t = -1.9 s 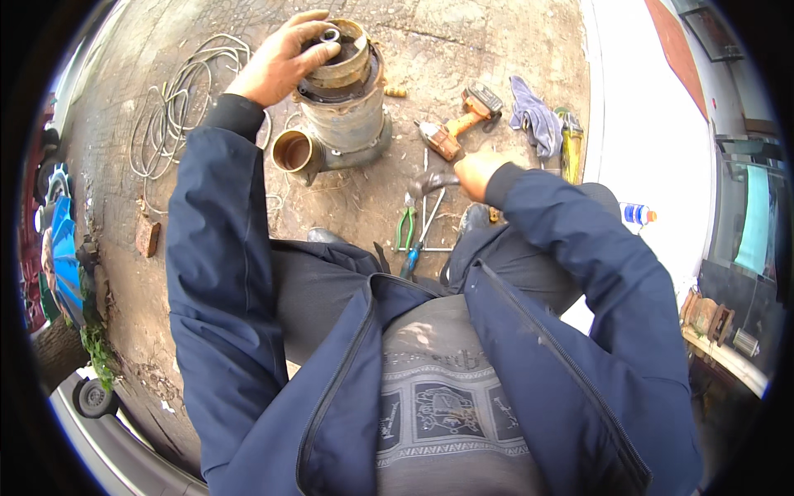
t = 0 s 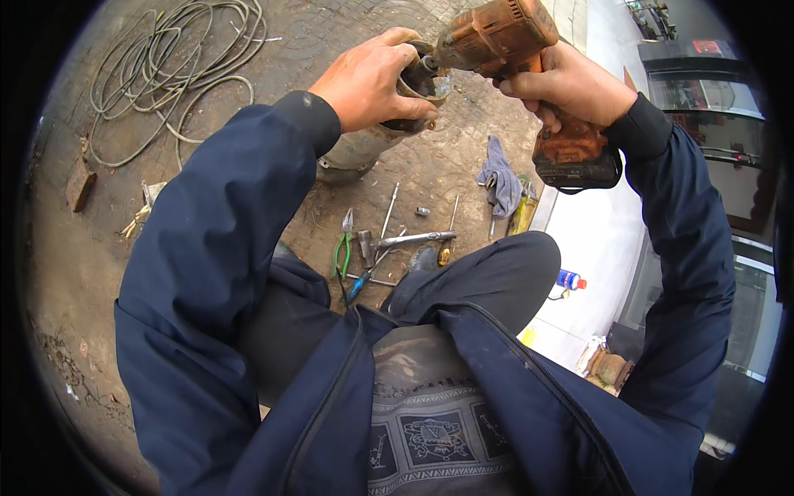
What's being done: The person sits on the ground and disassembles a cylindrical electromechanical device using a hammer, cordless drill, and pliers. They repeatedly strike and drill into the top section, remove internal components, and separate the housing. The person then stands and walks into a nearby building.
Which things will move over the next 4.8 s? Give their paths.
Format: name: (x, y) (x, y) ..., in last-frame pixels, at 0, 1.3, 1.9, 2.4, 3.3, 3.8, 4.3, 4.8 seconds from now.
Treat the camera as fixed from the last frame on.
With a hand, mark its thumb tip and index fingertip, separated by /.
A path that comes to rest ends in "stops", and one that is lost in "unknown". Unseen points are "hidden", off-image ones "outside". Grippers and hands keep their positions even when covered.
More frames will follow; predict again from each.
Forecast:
orange cordless impact wrench: (536, 84) (502, 21) (529, 58) (552, 93) (521, 107) (543, 98) (545, 122) (535, 117)
dark steel socket: (426, 64) (432, 69) (429, 67) (429, 67) (433, 64) (445, 62) (451, 65) (433, 62)
left hand: (427, 105)/(408, 63) (428, 107)/(420, 61) (434, 103)/(419, 58) (432, 108)/(431, 36) (442, 102)/(429, 35) (450, 78)/(453, 50) (454, 76)/(459, 59) (448, 65)/(449, 47)
right hand: (503, 89)/(513, 93) (499, 63)/(471, 38) (499, 75)/(501, 63) (507, 71)/(523, 79) (498, 86)/(515, 112) (521, 108)/(516, 97) (525, 118)/(530, 132) (517, 101)/(519, 117)

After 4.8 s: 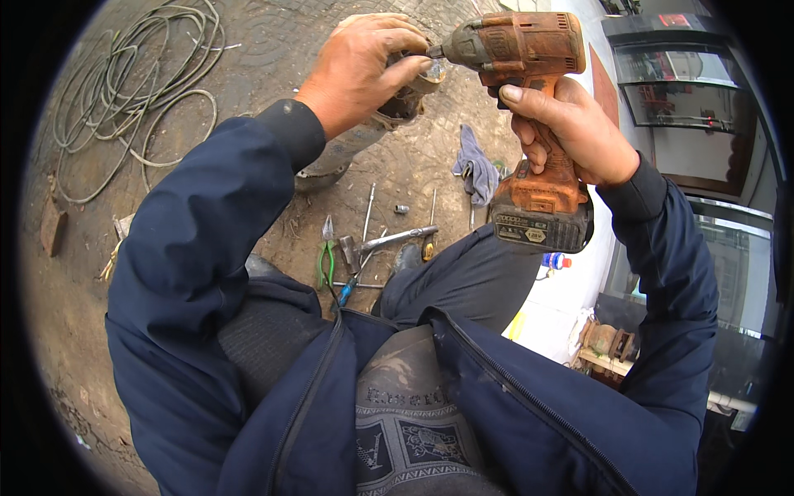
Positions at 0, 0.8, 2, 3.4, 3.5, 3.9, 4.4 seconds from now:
orange cordless impact wrench: (533, 114) (531, 95) (525, 95) (517, 94) (516, 94) (515, 93) (554, 104)
dark steel socket: (409, 57) (422, 50) (420, 63) (415, 58) (414, 58) (413, 57) (457, 45)
left hand: (427, 60)/(427, 40) (422, 79)/(416, 32) (426, 95)/(425, 48) (414, 100)/(413, 27) (414, 101)/(413, 27) (414, 100)/(412, 27) (410, 102)/(407, 26)
right hand: (506, 95)/(505, 110) (494, 83)/(516, 111) (482, 84)/(495, 100) (482, 84)/(500, 98) (482, 83)/(499, 97) (478, 83)/(496, 98) (522, 75)/(526, 94)

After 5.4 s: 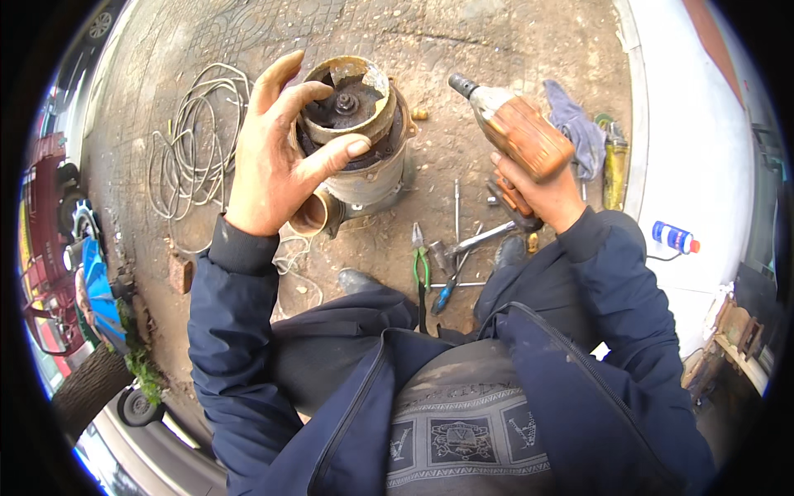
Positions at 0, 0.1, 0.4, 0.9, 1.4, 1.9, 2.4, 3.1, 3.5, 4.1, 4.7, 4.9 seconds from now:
orange cordless impact wrench: (521, 151) (515, 147) (517, 157) (525, 191) (525, 188) (512, 185) (453, 282) (432, 295) (449, 305) (572, 107) (546, 123) (547, 127)
dark steel socket: (462, 84) (450, 93) (439, 97) (435, 148) (437, 143) (413, 135) hidden hidden hidden (323, 278) (298, 250) (291, 243)
left hand: (356, 144)/(326, 91) (342, 137)/(319, 93) (282, 93)/(284, 79) (313, 114)/(323, 94) (325, 105)/(323, 91) (226, 151)/(218, 126) (400, 298)/(393, 269) (420, 298)/(404, 276) (394, 328)/(375, 318) (324, 283)/(344, 249) (269, 248)/(305, 222) (258, 241)/(304, 218)
right hand: (497, 156)/(500, 132) (492, 159)/(498, 132) (493, 183)/(498, 144) (494, 225)/(498, 169) (499, 216)/(500, 168) (491, 206)/(484, 168) (454, 294)/(429, 259) (441, 302)/(420, 263) (470, 307)/(464, 265) (569, 101)/(589, 85) (519, 142)/(516, 116) (516, 148)/(513, 125)

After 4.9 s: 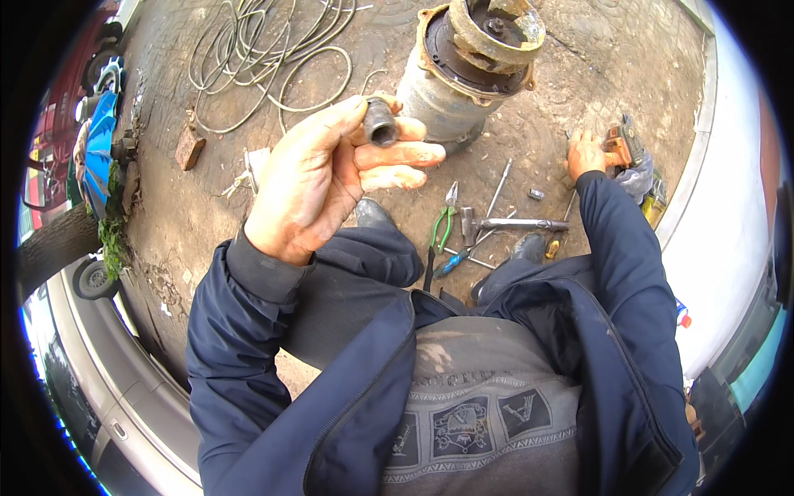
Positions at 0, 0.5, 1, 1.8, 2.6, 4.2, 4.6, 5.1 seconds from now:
steel hammer: (502, 224) (502, 224) (502, 224) (502, 224) (502, 224) (544, 165) (666, 76) (657, 102)
dark steel socket: (380, 123) (382, 129) (327, 130) outside (520, 10) (520, 15) (520, 15) (503, 2)
left hand: (347, 101)/(402, 106) (348, 95)/(410, 114) (311, 82)/(349, 115) outside (500, 17)/outside (509, 72)/outside (512, 33)/outside (509, 15)/(506, 1)
right hand: (571, 159)/(577, 138) (528, 142)/(538, 123) (494, 189)/(491, 172) (459, 240)/(470, 216) (456, 245)/(468, 221) (548, 215)/(553, 206) (669, 94)/(642, 96) (658, 121)/(631, 121)

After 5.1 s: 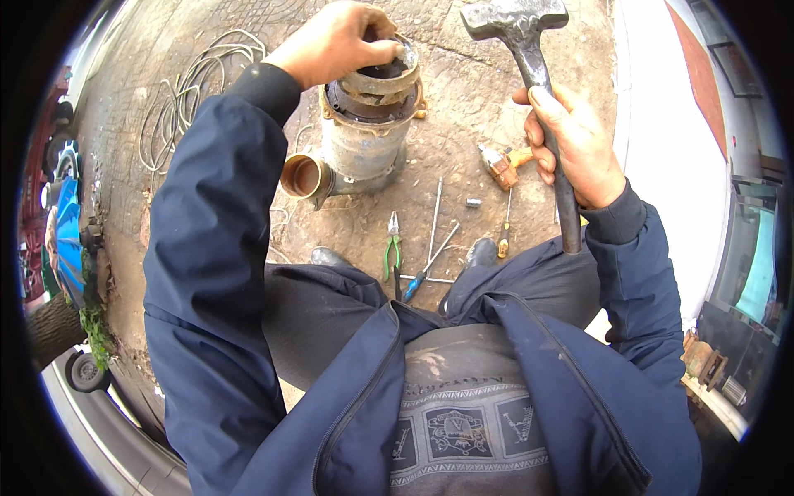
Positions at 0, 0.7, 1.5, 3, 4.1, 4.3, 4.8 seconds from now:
steel hammer: (536, 77) (455, 44) (463, 46) (440, 42) (425, 38) outside (505, 7)
left hand: (391, 51)/(390, 38) (388, 68)/(390, 51) (379, 62)/(383, 53) (382, 70)/(395, 56) (397, 102)/(378, 24) (396, 102)/(374, 22) (394, 100)/(369, 20)
right hand: (535, 93)/(516, 104) (467, 69)/(477, 64) (476, 81)/(496, 79) (462, 74)/(476, 58) (448, 69)/(466, 55) (477, 33)/(489, 31) (465, 51)/(483, 47)

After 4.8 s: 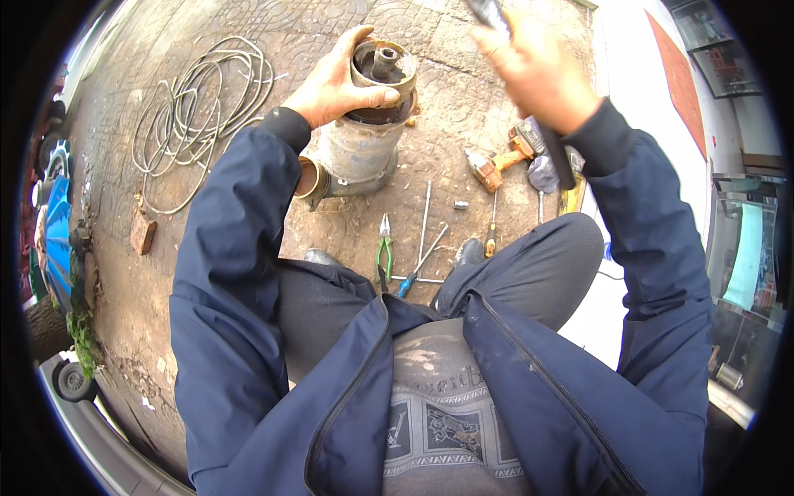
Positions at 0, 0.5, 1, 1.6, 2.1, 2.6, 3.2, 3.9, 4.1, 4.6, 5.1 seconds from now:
orange cordless impact wrench: (502, 160) (502, 160) (502, 160) (500, 153) (495, 57) (451, 41) (453, 12) (434, 43) (415, 56) (436, 52) (443, 42)
steel hammer: (496, 22) (504, 122) (421, 242) (430, 244) stops
left hand: (394, 102)/(373, 31) (386, 69)/(387, 44) (378, 67)/(380, 50) (401, 113)/(364, 37) (406, 104)/(381, 46) (411, 96)/(380, 59) (411, 96)/(383, 59) (413, 93)/(384, 55) (409, 77)/(387, 44) (403, 58)/(396, 43) (399, 82)/(379, 31)
right hand: (460, 59)/(475, 57) (510, 151)/(519, 144) (445, 234)/(446, 229) (493, 167)/(487, 156) (497, 80)/(498, 78) (463, 58)/(475, 62) (474, 46)/(467, 27) (451, 66)/(473, 73) (434, 67)/(464, 82) (442, 61)/(477, 80) (448, 53)/(482, 67)

